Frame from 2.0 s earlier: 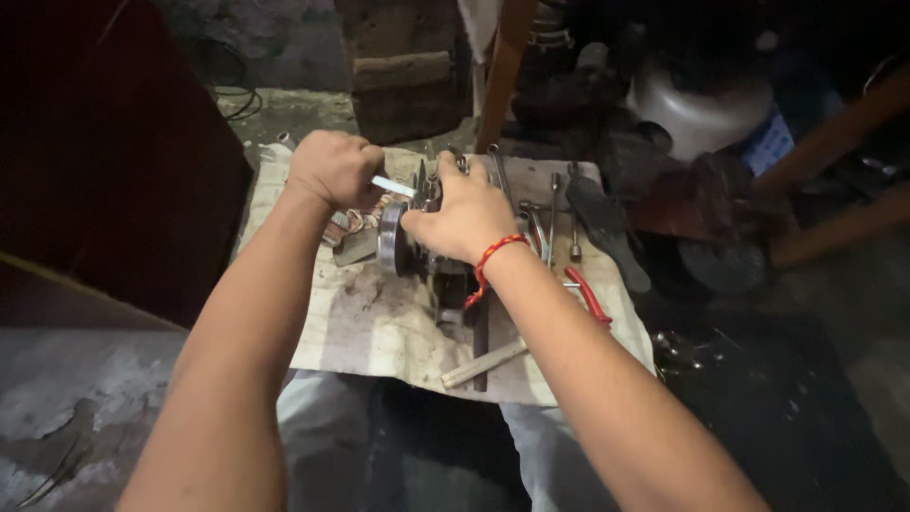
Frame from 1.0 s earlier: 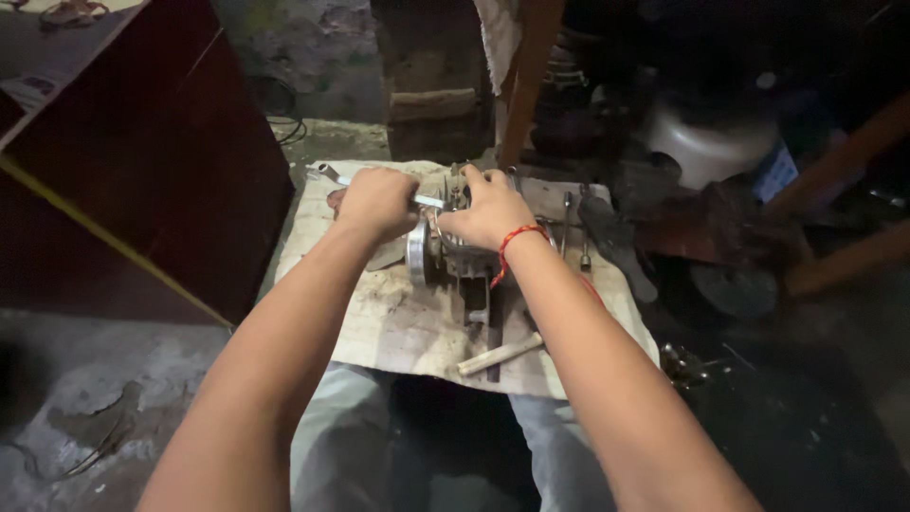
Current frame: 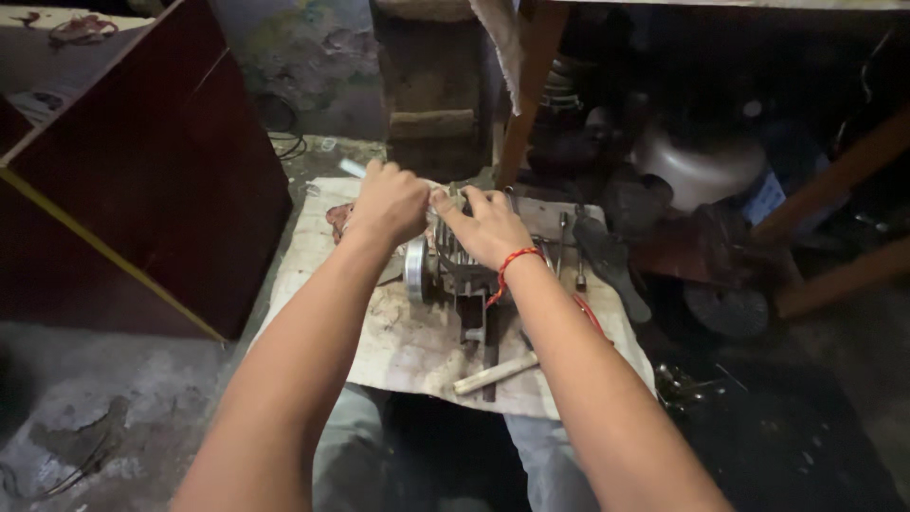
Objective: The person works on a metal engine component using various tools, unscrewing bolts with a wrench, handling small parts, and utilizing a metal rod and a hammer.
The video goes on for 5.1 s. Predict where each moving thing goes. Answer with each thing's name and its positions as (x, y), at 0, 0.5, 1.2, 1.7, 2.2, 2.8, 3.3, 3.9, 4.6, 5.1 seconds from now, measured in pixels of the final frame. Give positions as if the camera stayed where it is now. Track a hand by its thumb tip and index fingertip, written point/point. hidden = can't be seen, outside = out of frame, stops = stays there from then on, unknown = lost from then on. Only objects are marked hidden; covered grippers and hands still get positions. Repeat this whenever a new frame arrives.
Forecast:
long silver offset ring wrench: (391, 186) (381, 208) (390, 220) (402, 226) (398, 230) (395, 234) (391, 223) (398, 201) (496, 151) (500, 172)
left hand: (422, 209)/(411, 207) (409, 217)/(405, 217) (417, 219)/(416, 223) (431, 213)/(429, 215) (423, 216)/(424, 218) (419, 232)/(418, 230) (412, 224)/(415, 222) (413, 213)/(419, 205) (500, 115)/(512, 134) (510, 151)/(483, 118)
right hand: (438, 196)/(471, 187) (452, 183)/(462, 188) (454, 180)/(462, 185) (457, 184)/(463, 187) (445, 198)/(465, 189) (445, 243)/(472, 183) (445, 244)/(474, 184) (440, 238)/(480, 183) (455, 220)/(465, 183) (474, 187)/(478, 173)

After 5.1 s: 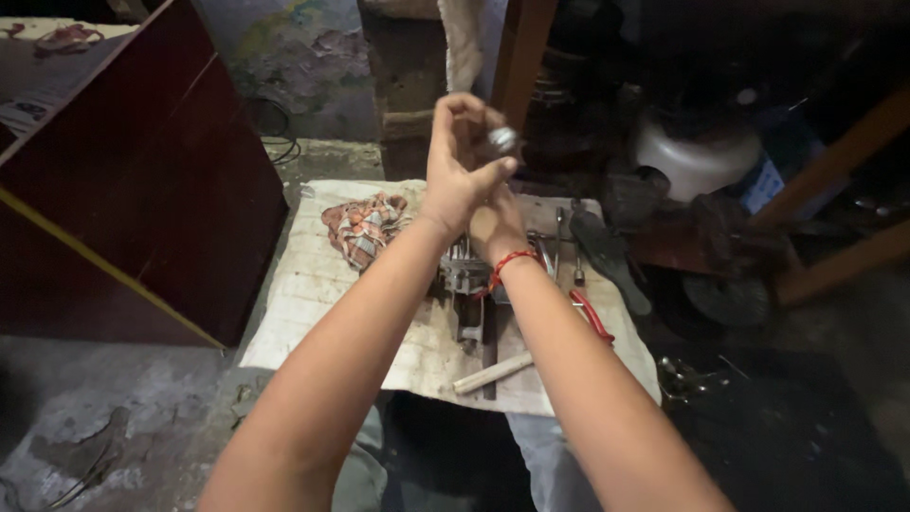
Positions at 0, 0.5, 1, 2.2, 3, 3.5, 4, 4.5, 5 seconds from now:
long silver offset ring wrench: (495, 168) (507, 146) (521, 158) (556, 190) (515, 298) (486, 229) (497, 215) (498, 279) (489, 285)
left hand: (503, 145)/(476, 113) (479, 169)/(478, 170) (480, 165)/(474, 169) (472, 189)/(463, 175) (473, 186)/(466, 172) stops
right hand: (470, 183)/(474, 169) (486, 176)/(478, 184) (494, 182)/(478, 187) (568, 184)/(568, 197) (518, 315)/(512, 332) (479, 239)/(496, 222) (507, 235)/(496, 232) (493, 275)/(483, 285) (489, 263)/(473, 264)

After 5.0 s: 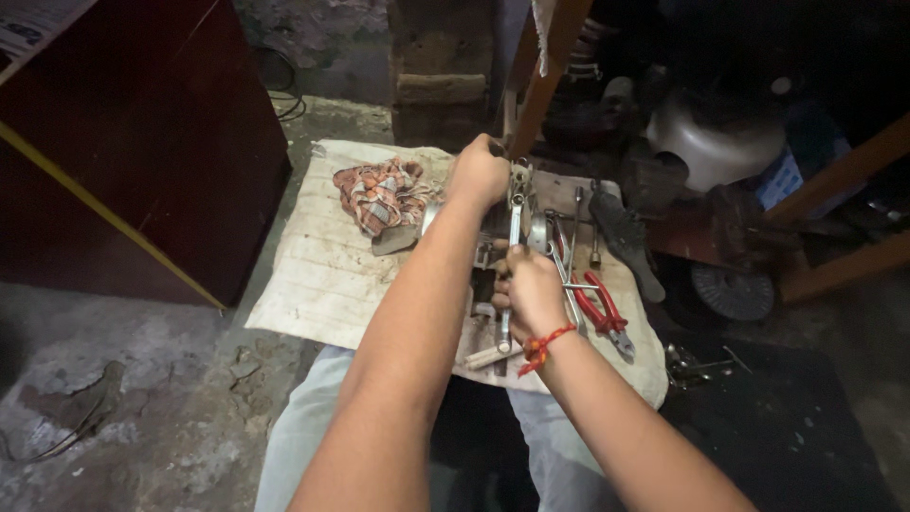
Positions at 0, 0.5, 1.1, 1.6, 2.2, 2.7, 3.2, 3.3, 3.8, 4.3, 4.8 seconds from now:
long silver offset ring wrench: (512, 270) (518, 267) (513, 277) (491, 256) (503, 267) (489, 260) (500, 251) (496, 234) (485, 231) (494, 258) (589, 120)
right hand: (514, 248)/(496, 247) (510, 246)/(502, 260) (514, 252)/(497, 264) (494, 240)/(472, 243) (507, 255)/(492, 264) (488, 261)/(467, 262) (467, 289)/(456, 281) (450, 292)/(442, 282) (458, 275)/(459, 263) (445, 333)/(477, 314) (650, 40)/(591, 76)

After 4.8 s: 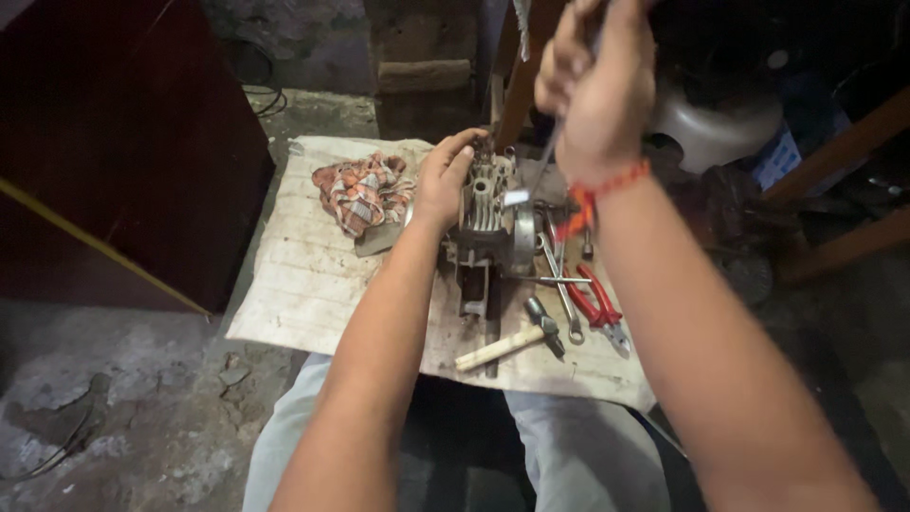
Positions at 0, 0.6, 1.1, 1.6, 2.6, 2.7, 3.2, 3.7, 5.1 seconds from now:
long silver offset ring wrench: (572, 100) (432, 136) (422, 152) (439, 122) (539, 123) (538, 127) (517, 108) (425, 141) (424, 156)
left hand: (469, 152)/(482, 137) (462, 151)/(475, 148) (476, 162)/(480, 137) (465, 154)/(470, 144) (466, 159)/(483, 134) (466, 160)/(482, 134) (467, 155)/(481, 130) (468, 158)/(476, 147) (463, 166)/(460, 149)
right hand: (638, 2)/(572, 49) (380, 102)/(383, 136) (363, 125)/(362, 152) (399, 88)/(388, 89) (566, 66)/(554, 63) (564, 72)/(551, 67) (524, 62)/(502, 68) (398, 116)/(398, 140) (399, 144)/(396, 159)

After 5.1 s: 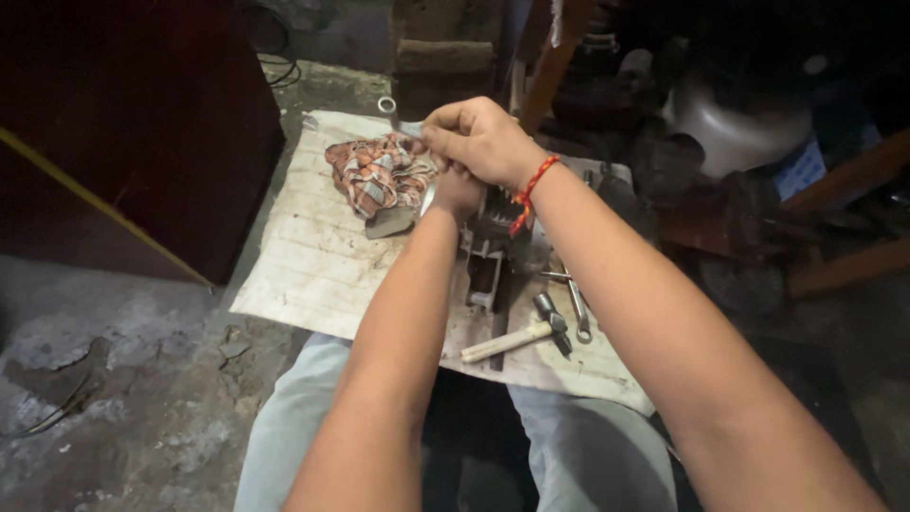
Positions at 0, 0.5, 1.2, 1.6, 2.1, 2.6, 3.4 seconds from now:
long silver offset ring wrench: (452, 146) (460, 129) (499, 110) (565, 159) (519, 80) (470, 105) (475, 112)
left hand: (485, 159)/(483, 141) (479, 150)/(484, 139) (489, 153)/(499, 131) (485, 154)/(496, 136) (492, 153)/(504, 134) (489, 144)/(497, 137) (486, 151)/(492, 141)
right hand: (428, 132)/(423, 147) (445, 121)/(431, 127) (489, 66)/(482, 99) (579, 118)/(582, 129) (501, 8)/(472, 53) (438, 62)/(452, 117) (449, 81)/(443, 112)

